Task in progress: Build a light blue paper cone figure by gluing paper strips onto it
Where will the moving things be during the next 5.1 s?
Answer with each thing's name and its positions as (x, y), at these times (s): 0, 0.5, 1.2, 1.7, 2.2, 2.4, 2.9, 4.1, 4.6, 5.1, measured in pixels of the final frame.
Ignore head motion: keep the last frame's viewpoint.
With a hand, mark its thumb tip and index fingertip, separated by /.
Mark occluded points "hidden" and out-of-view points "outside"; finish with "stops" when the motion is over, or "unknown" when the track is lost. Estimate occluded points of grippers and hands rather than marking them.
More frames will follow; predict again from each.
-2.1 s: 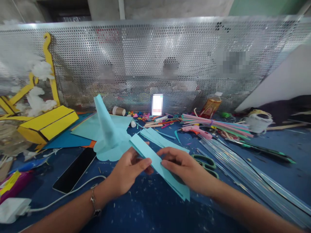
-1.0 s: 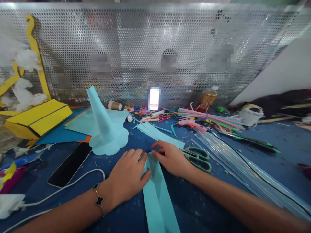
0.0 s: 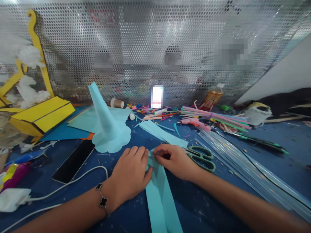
wide creased light blue paper strip: (160, 194) (157, 191) (157, 188) (155, 178) (156, 172) (156, 168) (153, 169) (154, 161) (154, 160) (152, 154)
left hand: (150, 166)/(149, 153) (150, 165)/(150, 157) (150, 164)/(150, 152) (151, 167)/(151, 159) (150, 165)/(151, 156) (150, 166)/(151, 156) (149, 167)/(149, 162) (150, 168)/(150, 161) (150, 167)/(150, 158) (151, 169)/(152, 159)
right hand: (155, 156)/(153, 156) (158, 153)/(153, 152) (157, 158)/(152, 157) (160, 155)/(154, 154) (157, 153)/(151, 149) (157, 151)/(152, 149) (154, 155)/(150, 155) (156, 153)/(152, 151) (157, 158)/(152, 159) (159, 153)/(154, 154)

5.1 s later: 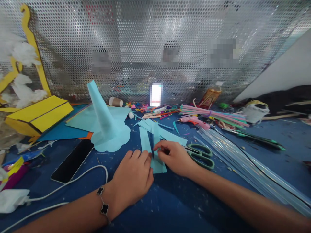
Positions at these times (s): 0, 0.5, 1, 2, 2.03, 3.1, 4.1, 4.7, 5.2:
bunch of light blue paper strips: (165, 133) (165, 133) (165, 133) (162, 132) (162, 132) (130, 152) (130, 152) (125, 142) (131, 153)
few light blue paper strips: hidden hidden hidden hidden hidden (154, 129) (153, 132) (158, 113) hidden
left hand: (151, 168)/(152, 157) (152, 171)/(152, 164) (152, 170)/(149, 173) (149, 162)/(150, 150) (149, 163)/(150, 150) (142, 142)/(140, 145) (143, 144)/(142, 144) (139, 136)/(138, 136) (136, 140)/(135, 139)
right hand: (159, 152)/(154, 152) (160, 155)/(153, 153) (162, 149)/(157, 146) (169, 141)/(167, 132) (169, 142)/(167, 134) (156, 138)/(160, 135) (156, 137)/(158, 135) (151, 109)/(152, 106) (144, 134)/(140, 128)

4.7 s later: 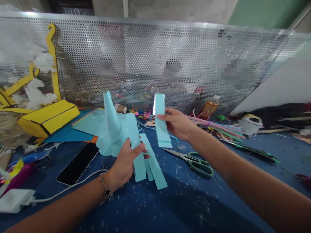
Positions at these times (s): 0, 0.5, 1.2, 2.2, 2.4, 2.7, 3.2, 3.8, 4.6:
light blue paper cone with scalloped base: (113, 127) (113, 127) (113, 127) (113, 127) (113, 127) (113, 127) (113, 127) (125, 120) (151, 128)
wide creased light blue paper strip: (155, 164) (154, 162) (156, 147) hidden hidden hidden hidden hidden hidden
bunch of light blue paper strips: (136, 146) (138, 157) (133, 157) (150, 138) (144, 140) (154, 148) (151, 158) (164, 171) (131, 150)
left hand: (145, 142)/(142, 142) (140, 146)/(139, 145) (143, 139)/(139, 139) (156, 160)/(156, 153) unknown
right hand: (155, 118)/(156, 115) (147, 140)/(143, 134) (154, 130)/(151, 122) (135, 158)/(138, 143) (137, 160)/(148, 111) (142, 163)/(138, 125) (131, 122)/(129, 106) (124, 114)/(125, 103) (139, 123)/(148, 115)

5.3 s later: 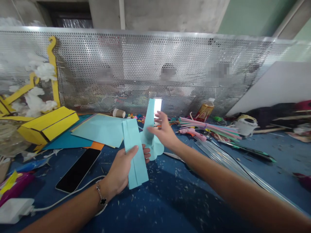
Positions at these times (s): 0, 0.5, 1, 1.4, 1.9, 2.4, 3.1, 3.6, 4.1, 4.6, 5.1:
bunch of light blue paper strips: (135, 154) (139, 166) (136, 190) (155, 176) stops
single light blue paper strip: hidden (151, 163) (170, 180) (153, 188) (134, 190) (129, 192) (134, 186) (133, 186) (133, 187) (132, 188) (132, 190)
pink hot glue gun: (192, 133) (192, 133) (192, 133) (192, 133) (192, 133) (198, 127) (215, 118) (181, 140) (178, 142) (171, 155) (170, 157)
left hand: (141, 144)/(144, 146) (150, 154)/(151, 158) (153, 178)/(152, 168) (161, 171)/(164, 168) (149, 169)/(151, 167) (151, 168)/(152, 166) (145, 155)/(151, 162) (147, 155)/(151, 157) (146, 152)/(151, 157) (149, 153)/(150, 163) (150, 154)/(151, 164)
right hand: (149, 126)/(156, 113) (154, 152)/(160, 158) (166, 155)/(170, 163) (153, 167)/(158, 179) (193, 136)/(198, 133) (199, 131)/(203, 134) (208, 129)/(203, 124) (176, 156)/(174, 153) (174, 149)/(171, 153) (164, 160)/(165, 160) (163, 161)/(168, 162)

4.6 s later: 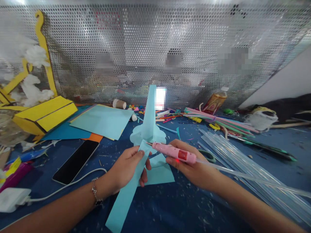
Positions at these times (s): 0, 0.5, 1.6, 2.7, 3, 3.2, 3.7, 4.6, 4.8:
single light blue paper strip: (129, 184) (129, 187) (128, 181) (127, 181) (127, 184) (127, 185) (128, 179) (154, 177) (172, 179)
pink hot glue gun: (175, 153) (173, 154) (176, 154) (174, 154) (169, 157) (169, 158) (191, 134) (195, 134) (194, 137)
left hand: (150, 148)/(150, 159) (151, 149)/(151, 160) (145, 146)/(146, 154) (145, 146)/(145, 158) (150, 149)/(149, 161) (149, 149)/(149, 164) (144, 145)/(146, 153) (147, 148)/(144, 149) (146, 148)/(141, 155)
right hand: (166, 156)/(167, 156) (165, 157)/(171, 158) (169, 157)/(177, 158) (167, 158)/(175, 158) (163, 162)/(167, 160) (163, 162)/(170, 162) (183, 142)/(187, 147) (190, 133)/(191, 128) (162, 168)/(166, 144)

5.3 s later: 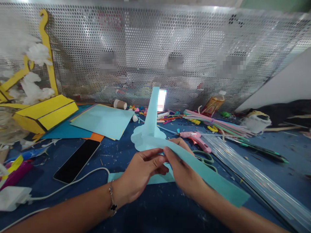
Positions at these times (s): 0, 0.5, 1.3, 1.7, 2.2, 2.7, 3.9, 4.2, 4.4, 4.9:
single light blue paper strip: (194, 164) (188, 167) (166, 178) (163, 176) (164, 178) (162, 180) (164, 184) stops
pink hot glue gun: (195, 138) (195, 138) (195, 138) (195, 138) (195, 138) (195, 138) (195, 138) (194, 137) (193, 137) (200, 127)
left hand: (168, 157)/(169, 154) (150, 164)/(152, 151) (147, 163)/(149, 157) (147, 161)/(146, 159) (149, 163)/(153, 154) (149, 162)/(152, 152) (148, 163)/(152, 152) (148, 163)/(151, 155) (146, 159)/(150, 149) (147, 159)/(149, 153)
right hand: (168, 146)/(167, 151) (174, 146)/(180, 146) (167, 157)/(161, 160) (165, 158)/(160, 160) (162, 160)/(155, 159) (165, 162)/(149, 150) (168, 151)/(159, 146) (191, 140)/(203, 143) (191, 143)/(199, 145) (190, 137)/(197, 138)

